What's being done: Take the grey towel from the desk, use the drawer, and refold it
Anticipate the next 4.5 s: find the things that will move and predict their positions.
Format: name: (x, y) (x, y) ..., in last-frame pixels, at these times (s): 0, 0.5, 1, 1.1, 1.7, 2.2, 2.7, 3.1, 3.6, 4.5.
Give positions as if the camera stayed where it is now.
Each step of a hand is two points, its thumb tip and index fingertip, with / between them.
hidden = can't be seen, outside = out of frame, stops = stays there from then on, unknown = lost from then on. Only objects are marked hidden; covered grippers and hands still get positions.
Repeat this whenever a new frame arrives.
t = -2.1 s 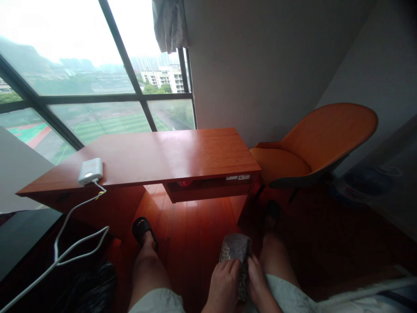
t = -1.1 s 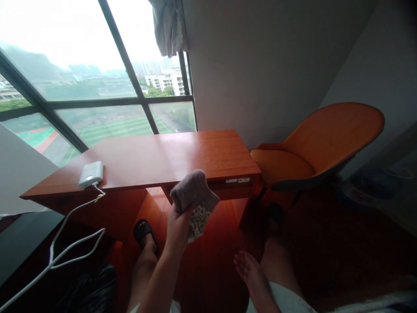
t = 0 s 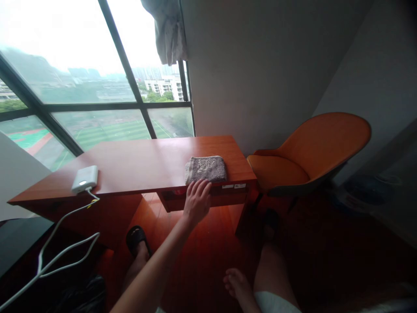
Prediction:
left hand: (212, 199)/(214, 188) (191, 264)/(194, 252) (163, 235)/(166, 220) (180, 247)/(182, 234) outside/(222, 309) (219, 310)/(221, 303) (212, 291)/(214, 268) (211, 284)/(216, 269) (212, 284)/(214, 267) (211, 287)/(214, 271)
right hand: (227, 272)/(227, 274) (216, 294)/(212, 291) (219, 300)/(213, 299) (219, 301)/(212, 300) (220, 305)/(213, 304) (219, 303)/(211, 300) (216, 282)/(213, 265) (218, 281)/(213, 267) (216, 281)/(213, 267) (213, 287)/(211, 272)

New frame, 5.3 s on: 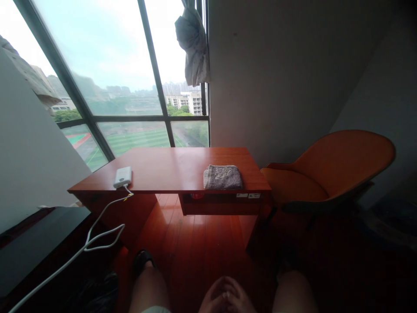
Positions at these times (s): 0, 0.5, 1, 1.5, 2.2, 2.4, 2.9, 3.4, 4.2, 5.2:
left hand: (225, 293)/(228, 278) (225, 294)/(228, 279) (224, 294)/(227, 279) (224, 292)/(228, 276) (225, 292)/(226, 269) (224, 291)/(227, 272) (226, 291)/(230, 277) (226, 291)/(228, 275) stops
right hand: (229, 292)/(225, 279) (230, 292)/(225, 279) (228, 292)/(223, 279) (229, 290)/(225, 276) (231, 290)/(228, 270) stops

